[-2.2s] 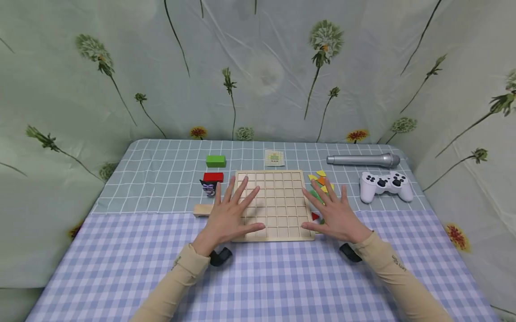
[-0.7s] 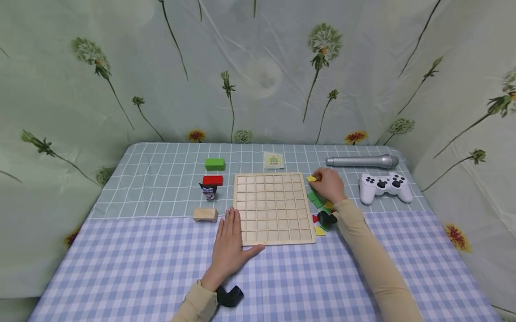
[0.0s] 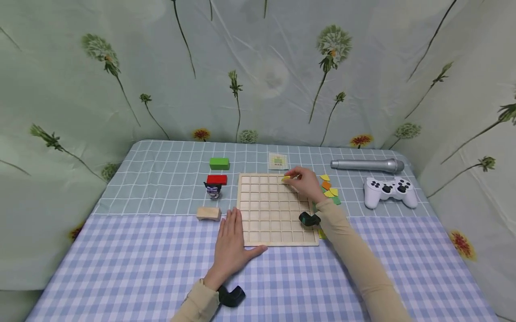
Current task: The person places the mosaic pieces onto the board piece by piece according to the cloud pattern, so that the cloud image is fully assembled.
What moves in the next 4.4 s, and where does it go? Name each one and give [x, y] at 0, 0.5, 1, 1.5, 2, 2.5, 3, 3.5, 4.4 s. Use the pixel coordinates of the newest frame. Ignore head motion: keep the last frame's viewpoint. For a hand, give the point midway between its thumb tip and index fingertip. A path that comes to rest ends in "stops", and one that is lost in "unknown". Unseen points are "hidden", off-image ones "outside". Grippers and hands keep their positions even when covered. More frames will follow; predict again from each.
yellow quarter-circle mosaic piece: [286, 178] [265, 188] stops
orange square mosaic piece: [327, 185] [327, 185] [327, 185] [326, 185] [326, 185] [326, 184] [317, 178] [286, 184] [273, 187]
right hand: [283, 179] [262, 187] [264, 186] [308, 180] [329, 186] [327, 187] [317, 180] [284, 185] [271, 186]

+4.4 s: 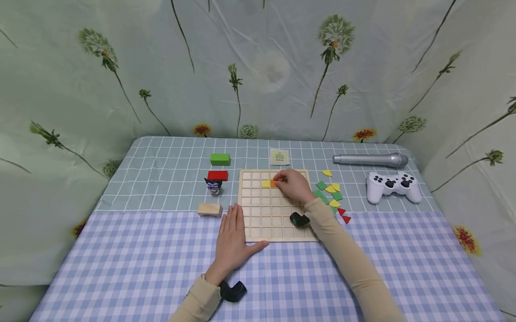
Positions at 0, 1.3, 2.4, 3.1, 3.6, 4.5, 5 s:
yellow quarter-circle mosaic piece: [335, 186] [336, 186] [311, 178] [284, 182] stops
right hand: [272, 182] [338, 186] [308, 179] [284, 181] [284, 185] [329, 191] [328, 188]

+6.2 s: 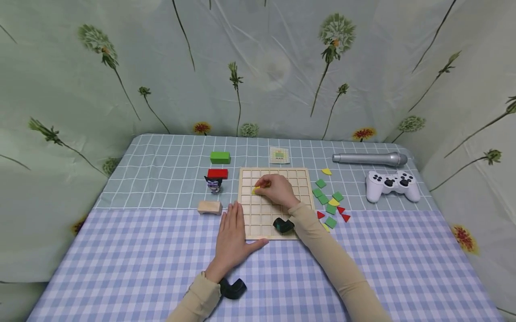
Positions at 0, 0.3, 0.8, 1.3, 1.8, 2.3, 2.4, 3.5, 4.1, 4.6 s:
green square mosaic piece: [321, 183] [321, 183] [321, 183] [321, 184] [320, 183] [292, 184] [286, 186] [265, 190] stops
right hand: [252, 189] [253, 190] [285, 180] [319, 181] [320, 182] [293, 186] [287, 188] [267, 190] [315, 191] [316, 195]

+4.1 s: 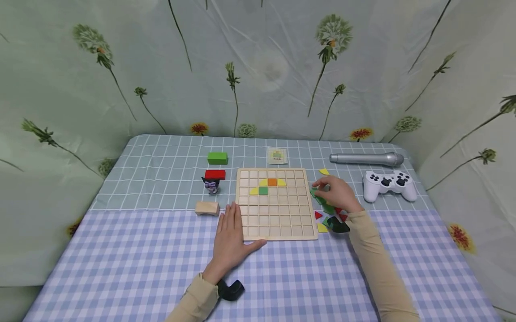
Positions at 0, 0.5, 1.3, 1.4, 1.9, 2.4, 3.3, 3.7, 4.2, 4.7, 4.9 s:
green square mosaic piece: [314, 191] [316, 192] [286, 190] [280, 190] [271, 191] stops
green square mosaic piece: [322, 200] [322, 200] [322, 200] [322, 200] [322, 200] [322, 200] [320, 202] [300, 191] [282, 189] stops
right hand: [313, 191] [314, 195] [286, 191] [280, 191] [271, 190] [307, 191] [318, 203] [299, 193] [281, 190] [284, 191] [297, 184]

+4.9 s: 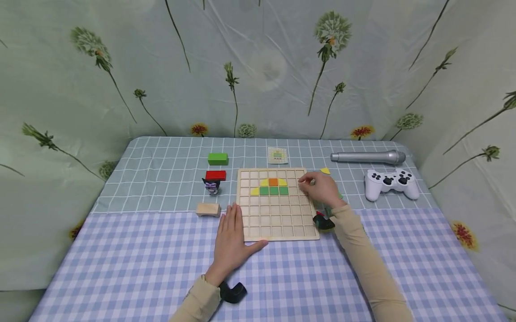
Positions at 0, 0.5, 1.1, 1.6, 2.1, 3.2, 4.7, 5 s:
yellow quarter-circle mosaic piece: [325, 170] [325, 170] [324, 175] [310, 180] [295, 185] [293, 190] stops
yellow quarter-circle mosaic piece: [333, 202] [333, 202] hidden hidden hidden hidden [311, 191] [278, 193]
right hand: [298, 184] [323, 171] [323, 177] [306, 181] [295, 186] [306, 192] [307, 194] [276, 196]

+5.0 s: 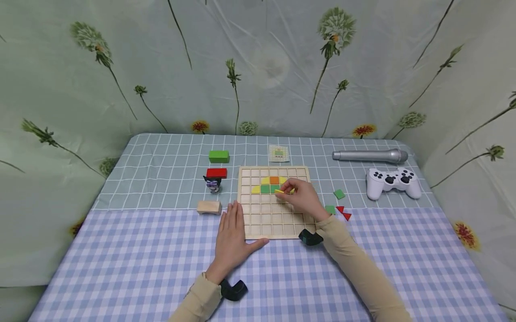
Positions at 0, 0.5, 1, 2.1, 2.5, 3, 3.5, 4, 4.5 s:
yellow quarter-circle mosaic piece: [279, 191] [257, 197] stops
green square mosaic piece: [339, 194] [339, 194] [339, 194] [339, 193] [339, 193] [338, 193] [316, 193] [275, 199] [265, 198]
right hand: [278, 195] [254, 196] [252, 198] [323, 189] [340, 195] [340, 196] [316, 195] [275, 201] [264, 198]

